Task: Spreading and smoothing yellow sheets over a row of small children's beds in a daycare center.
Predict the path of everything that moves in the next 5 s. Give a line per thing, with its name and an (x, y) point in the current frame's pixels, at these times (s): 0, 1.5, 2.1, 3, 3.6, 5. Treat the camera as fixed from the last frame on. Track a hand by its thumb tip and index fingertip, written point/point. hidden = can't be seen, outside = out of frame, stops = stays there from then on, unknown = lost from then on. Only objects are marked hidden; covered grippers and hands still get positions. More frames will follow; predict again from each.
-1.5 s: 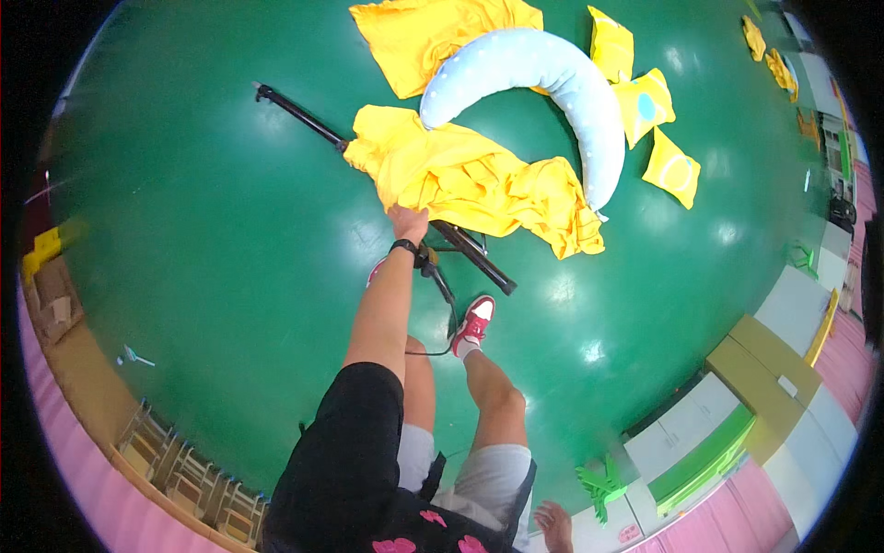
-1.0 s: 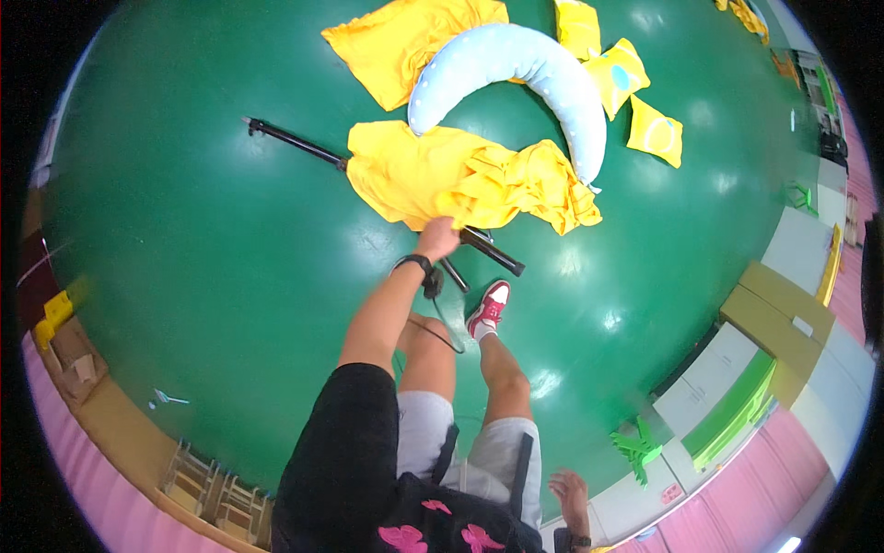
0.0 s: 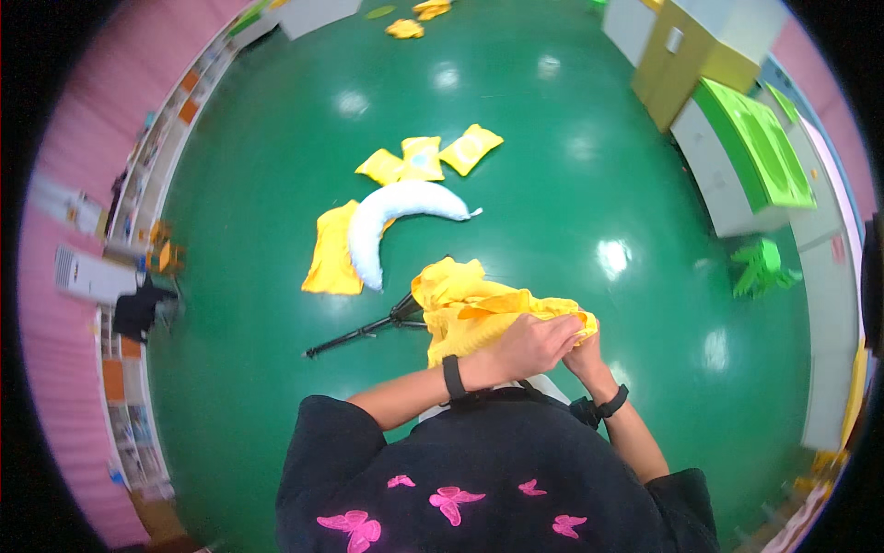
yellow ruffled sheet: (483, 311) (798, 321) (811, 342) (836, 339) (847, 325) (851, 264)
left hand: (579, 337)/(578, 325) (835, 264)/(842, 269) (841, 272)/(839, 266) (830, 262)/(834, 261) (833, 234)/(834, 232) (825, 219)/(821, 216)
right hand: (550, 329)/(554, 317) (781, 404)/(785, 404) (804, 421)/(803, 423) unknown

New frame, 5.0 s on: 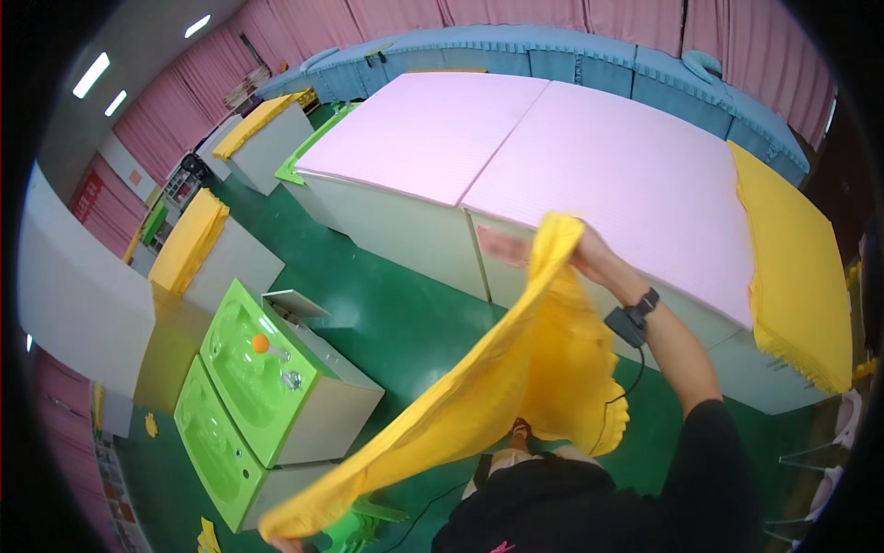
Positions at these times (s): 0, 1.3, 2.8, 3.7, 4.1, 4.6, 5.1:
yellow ruffled sheet: (504, 380) (605, 102) (619, 210) (630, 139) (627, 165) (612, 178) (609, 188)
left hand: (259, 511)/(263, 500) (443, 130)/(443, 128) (501, 166)/(482, 164) (615, 172)/(634, 172) (530, 110)/(537, 103) (446, 73)/(449, 67) (489, 123)/(487, 124)
right hand: (558, 218)/(542, 228) (779, 195)/(772, 190) (729, 336)/(731, 345) (645, 163)/(638, 132) (686, 190)/(684, 180) (785, 196)/(780, 189) (647, 204)/(644, 225)

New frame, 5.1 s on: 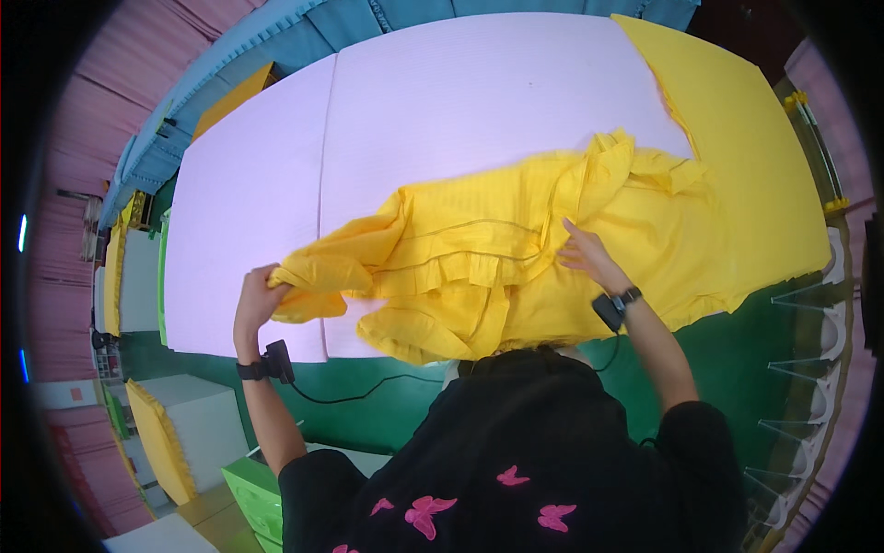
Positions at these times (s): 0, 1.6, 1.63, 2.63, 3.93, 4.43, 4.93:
yellow ruffled sheet: (511, 256) (512, 162) (514, 168) (496, 220) (494, 211) (533, 216) (536, 212)
pink foam mattress: (483, 118) (483, 118) (483, 118) (483, 118) (314, 183) (377, 149) (367, 112)
left hand: (287, 281)/(286, 277) (318, 154)/(287, 129) (341, 188)/(312, 161) (323, 321)/(325, 327) (328, 318)/(337, 318) (322, 324)/(324, 325) (324, 346)/(333, 346)
right hand: (570, 223)/(570, 236) (690, 88)/(678, 73) (674, 123)/(662, 107) (671, 305)/(662, 306) (654, 315)/(646, 317) (644, 328)/(639, 336) (664, 338)/(668, 343)

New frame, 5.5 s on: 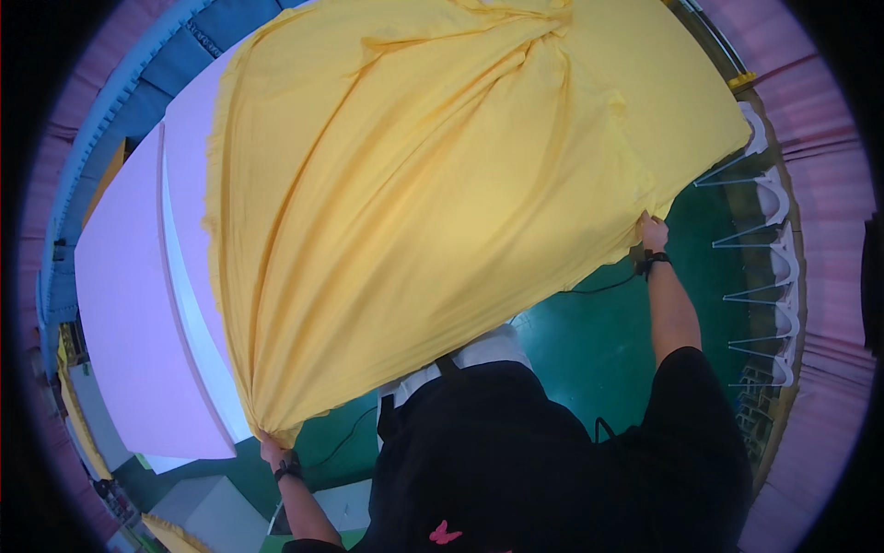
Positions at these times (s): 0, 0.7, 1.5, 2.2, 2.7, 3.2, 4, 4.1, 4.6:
yellow ruffled sheet: (421, 200) (436, 199) (429, 210) (431, 194) (426, 197) (423, 201) (422, 227) (402, 235) (408, 188)
pink foam mattress: (191, 180) (195, 160) (198, 171) (194, 155) (192, 163) (195, 128) (197, 211) (181, 236) outside
right hand: (647, 216)/(653, 219) (645, 222)/(651, 223) (654, 217)/(659, 214) (643, 166)/(650, 154) (605, 104)/(604, 96) (645, 236)/(636, 240) (653, 227)/(655, 228) (626, 227)/(630, 230) (597, 252)/(617, 234)

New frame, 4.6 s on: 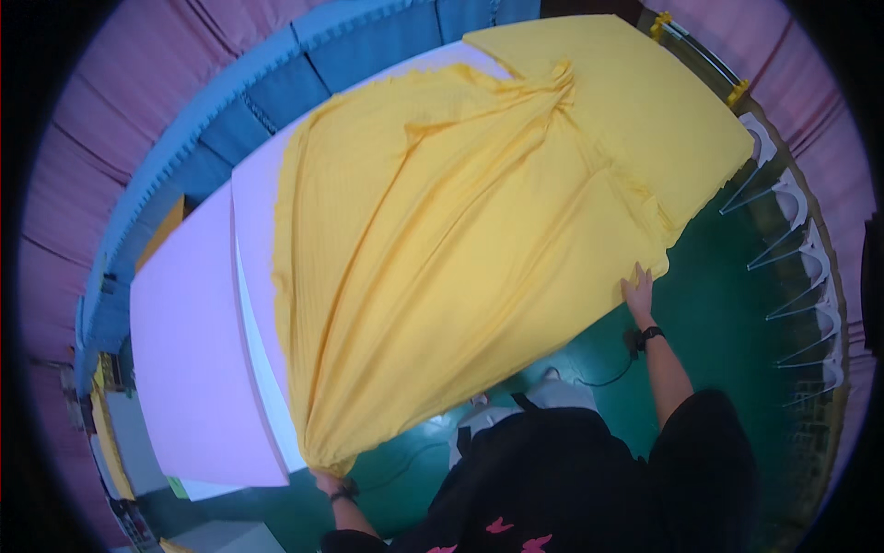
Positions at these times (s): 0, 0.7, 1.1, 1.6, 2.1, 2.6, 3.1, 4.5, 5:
yellow ruffled sheet: (456, 249) (446, 193) stops
left hand: (316, 461)/(322, 464) (499, 378)/(493, 380) (597, 304)/(599, 310) (701, 220)/(697, 224) (713, 221)/(711, 226) (728, 182)/(727, 186) (735, 188)/(734, 193) (666, 82)/(666, 87) (628, 38)/(630, 43)
right hand: (624, 280)/(640, 261) (680, 377)/(675, 376) (703, 399)/(698, 399) (733, 356)/(726, 355) (764, 291)/(763, 289) (778, 197)/(775, 198) (738, 123)/(736, 125) (635, 34)/(633, 37) (581, 12)/(581, 15)

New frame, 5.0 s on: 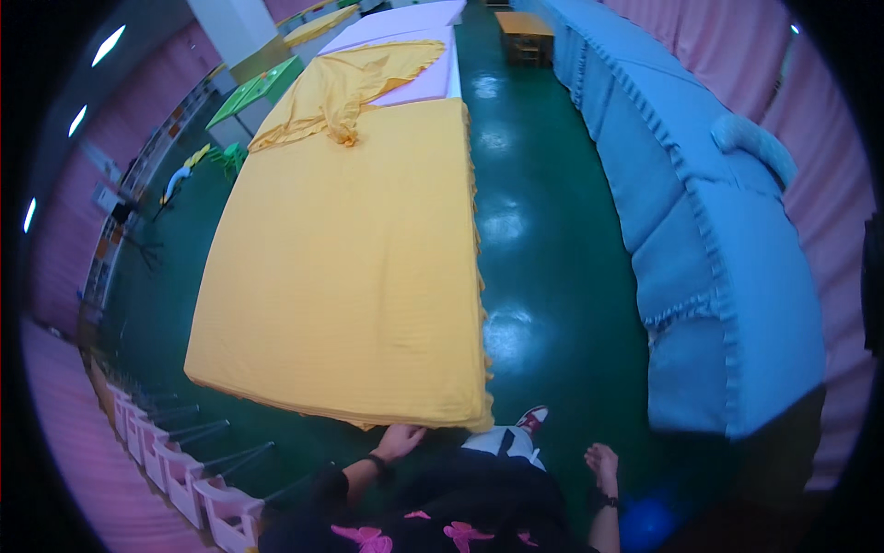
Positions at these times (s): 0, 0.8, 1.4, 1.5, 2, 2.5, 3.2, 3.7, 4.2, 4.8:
yellow ruffled sheet: (338, 90) (338, 90) (338, 90) (338, 90) (338, 90) (338, 90) (376, 75) (393, 80) stops
pink foam mattress: (421, 86) (421, 86) (421, 86) (421, 86) (421, 86) (421, 86) (421, 86) (458, 139) (444, 67) hidden
left hand: (425, 429)/(422, 433) (503, 426)/(502, 432) (505, 175)/(504, 181) (494, 142)/(490, 148) (472, 113)/(474, 121) (390, 99)/(389, 114) (451, 63)/(456, 64) (438, 103)/(441, 109) (410, 112)/(410, 124) (448, 116)/(447, 128)
right hand: (599, 447)/(594, 446) (653, 275)/(649, 279) (619, 153)/(617, 159) (618, 144)/(615, 150) (559, 94)/(556, 98) (462, 42)/(461, 44) (442, 30)/(440, 36) (456, 30)/(456, 35) (458, 24)/(455, 29) (451, 29)/(453, 34)

